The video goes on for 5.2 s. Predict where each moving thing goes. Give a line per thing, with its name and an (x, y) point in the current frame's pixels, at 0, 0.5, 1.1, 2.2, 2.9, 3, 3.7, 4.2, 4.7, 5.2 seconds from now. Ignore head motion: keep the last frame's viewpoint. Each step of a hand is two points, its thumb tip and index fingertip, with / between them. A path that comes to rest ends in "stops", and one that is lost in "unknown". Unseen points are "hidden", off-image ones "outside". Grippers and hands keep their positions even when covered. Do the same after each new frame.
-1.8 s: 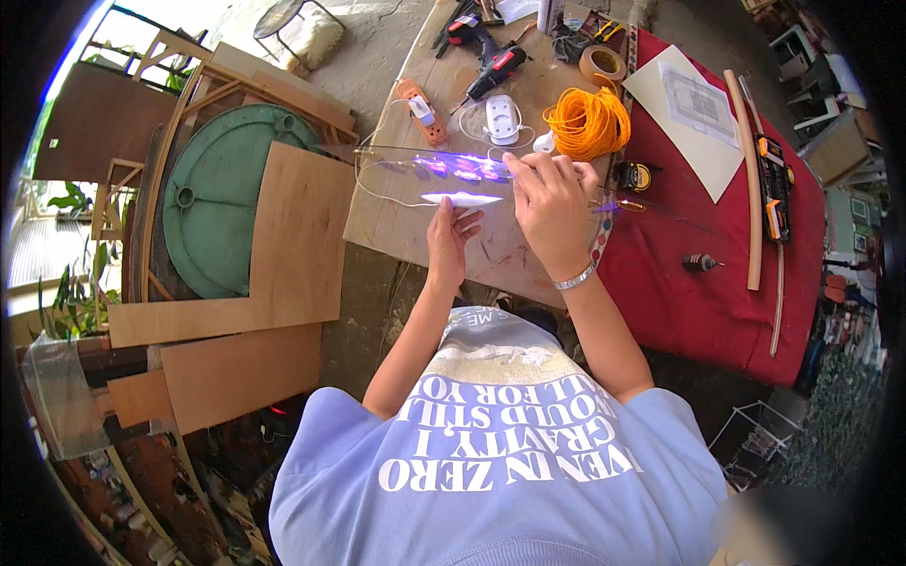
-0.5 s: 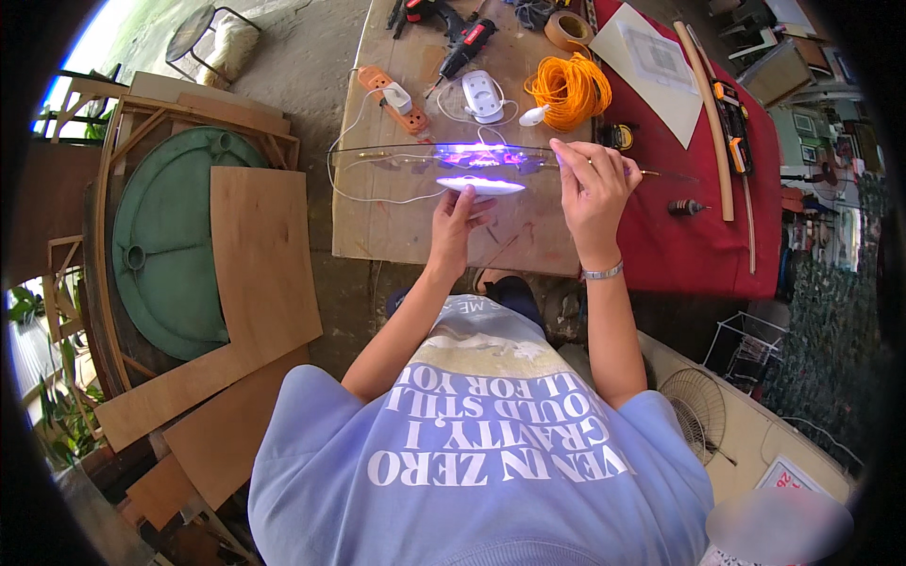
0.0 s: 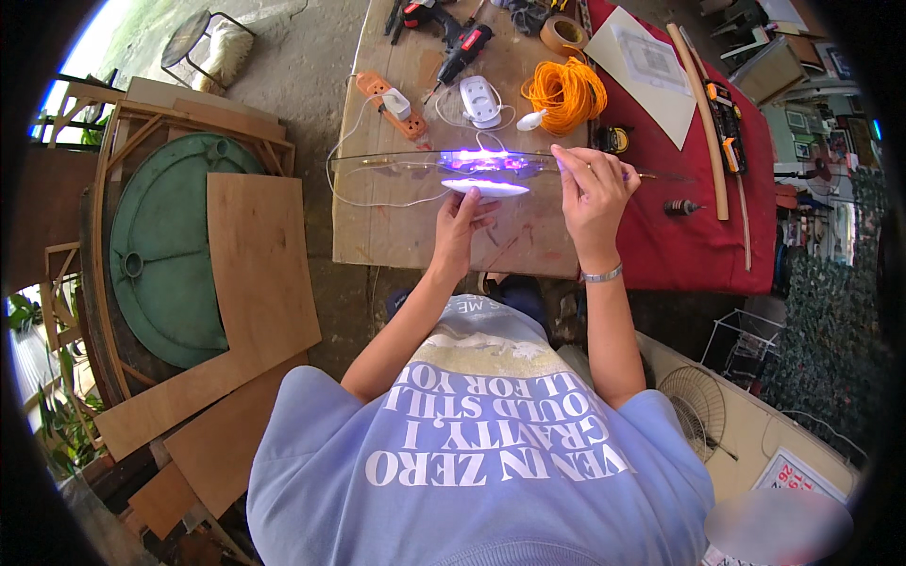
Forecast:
white corded UV lamp: (484, 188) (483, 186) (480, 188) (474, 189) (472, 188) (473, 187) (482, 189) (509, 176) (504, 185) (503, 184)
clear glass pane with gold fittings: (500, 171) (507, 168) (508, 168) (526, 166) (528, 165) (525, 164) (517, 163) (529, 163) (534, 166) (526, 163)
left hand: (471, 188)/(478, 185) (470, 188)/(478, 184) (469, 189)/(476, 186) (459, 193)/(473, 188) (455, 193)/(471, 189) (457, 191)/(471, 188) (467, 188)/(479, 190) (500, 175)/(512, 173) (493, 186)/(505, 183) (492, 185)/(503, 182)
right hand: (563, 166)/(557, 150) (562, 165)/(555, 149) (561, 165)/(555, 146) (553, 159)/(547, 142) stops

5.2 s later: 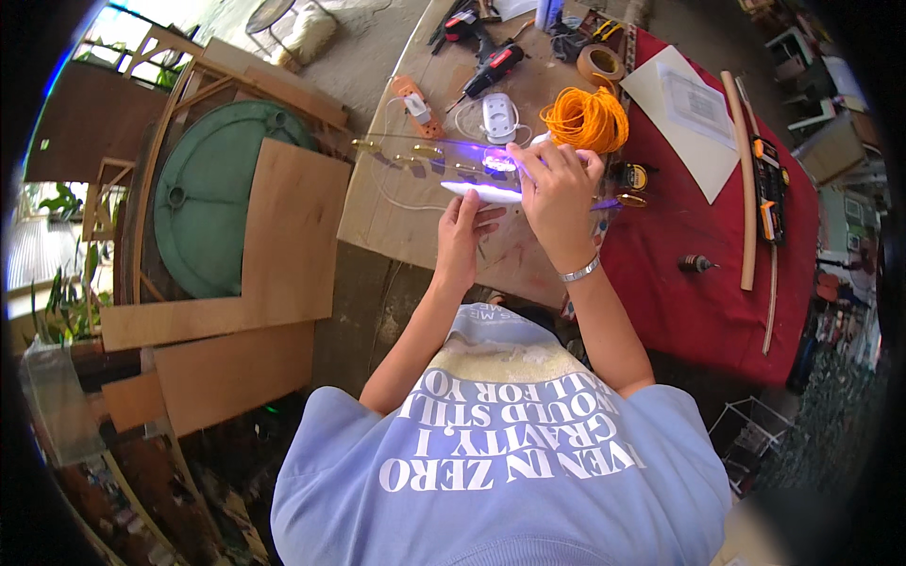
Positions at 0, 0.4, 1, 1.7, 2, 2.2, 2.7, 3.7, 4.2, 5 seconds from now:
white corded UV lamp: (483, 192) (497, 197) (501, 195) (489, 191) (481, 191) (485, 197) (485, 197) (500, 195) (494, 191) (492, 191)
left hand: (468, 190)/(486, 192) (487, 194)/(498, 193) (490, 193)/(501, 193) (476, 189)/(493, 192) (473, 193)/(487, 193) (473, 197)/(493, 197) (476, 196)/(496, 196) (493, 194)/(502, 198) (487, 191)/(498, 192) (478, 190)/(493, 194)

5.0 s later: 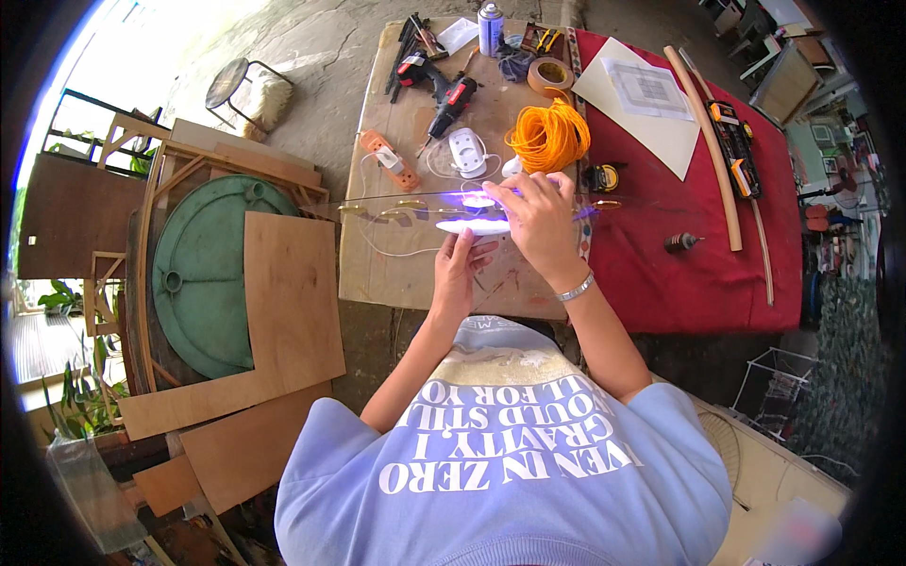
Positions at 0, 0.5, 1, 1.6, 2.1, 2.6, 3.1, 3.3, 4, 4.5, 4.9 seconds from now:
white corded UV lamp: (476, 226) (488, 229) (501, 236) (509, 235) (509, 241) (509, 241) (509, 240) (509, 241) (500, 235) stops
clear glass pane with gold fittings: (480, 208) (483, 209) (495, 211) (511, 207) (502, 205) (485, 203) (489, 207) (492, 207) (506, 208) (511, 205) (504, 198)
left hand: (463, 229)/(477, 228) (473, 231)/(486, 232) (487, 235)/(498, 237) (494, 238)/(507, 237) (496, 242)/(504, 240) (497, 241)/(504, 239) (495, 238)/(504, 237) (496, 240)/(506, 240) (488, 237)/(502, 234) stops
right hand: (505, 202)/(494, 184) (555, 192)/(550, 183) (572, 195)/(566, 190) (568, 196)/(561, 192) (571, 191)/(562, 187) (573, 189)/(570, 185) (573, 189)/(569, 186) (572, 192)/(569, 186) (566, 185)/(557, 178) (566, 182)/(556, 177) (569, 178)/(559, 172)

